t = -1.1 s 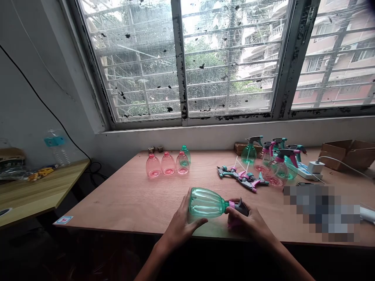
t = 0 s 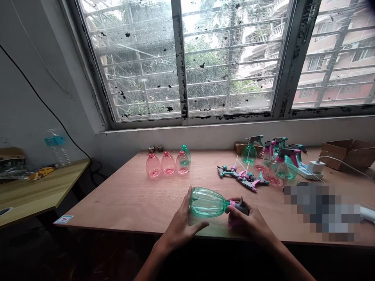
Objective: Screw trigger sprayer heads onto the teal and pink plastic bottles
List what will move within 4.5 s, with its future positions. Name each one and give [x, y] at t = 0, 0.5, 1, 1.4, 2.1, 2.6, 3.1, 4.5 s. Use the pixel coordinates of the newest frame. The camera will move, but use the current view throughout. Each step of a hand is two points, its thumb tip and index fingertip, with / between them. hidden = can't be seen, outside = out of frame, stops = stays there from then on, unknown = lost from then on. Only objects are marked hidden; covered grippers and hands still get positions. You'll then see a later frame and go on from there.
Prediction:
left hand: [206, 222]/[191, 187] [206, 222]/[190, 186] [206, 220]/[191, 186] [205, 218]/[191, 186] [205, 219]/[192, 186] [205, 219]/[191, 186] [205, 218]/[192, 186] [204, 212]/[200, 191]

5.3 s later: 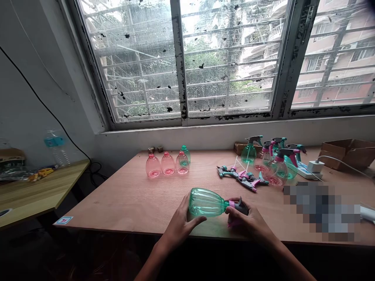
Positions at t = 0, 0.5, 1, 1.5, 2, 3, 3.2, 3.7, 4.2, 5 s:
left hand: [206, 216]/[198, 191] [205, 216]/[196, 188] [205, 219]/[193, 187] stops

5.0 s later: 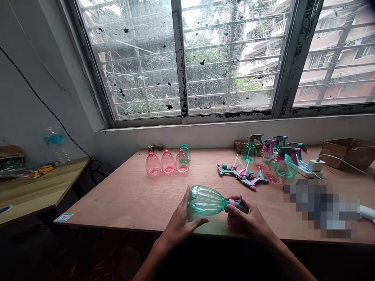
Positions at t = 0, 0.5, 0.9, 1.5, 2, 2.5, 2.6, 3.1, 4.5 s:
left hand: [205, 218]/[191, 185] [205, 219]/[190, 185] [206, 217]/[193, 185] [205, 216]/[191, 184] [204, 213]/[195, 187] [201, 208]/[193, 187] [200, 207]/[194, 186] [203, 211]/[196, 187] unknown

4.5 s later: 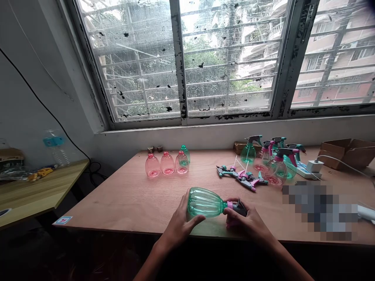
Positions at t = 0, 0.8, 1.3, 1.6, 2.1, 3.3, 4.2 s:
teal plastic bottle: hidden [205, 202] [205, 204] [205, 203] [206, 202] [212, 200] [203, 222]
pink and grey trigger sprayer head: [237, 209] [236, 209] [236, 209] [237, 210] [237, 209] [242, 206] [244, 230]
right hand: [226, 208]/[225, 203] [226, 209]/[225, 204] [225, 210]/[225, 205] [226, 211]/[225, 205] [226, 208]/[225, 205] [234, 201]/[232, 205] [230, 237]/[228, 227]

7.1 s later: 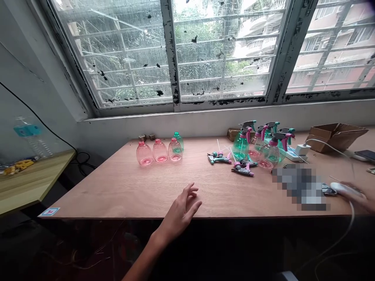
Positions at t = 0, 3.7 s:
left hand: [199, 203]/[197, 185] [210, 219]/[221, 228]

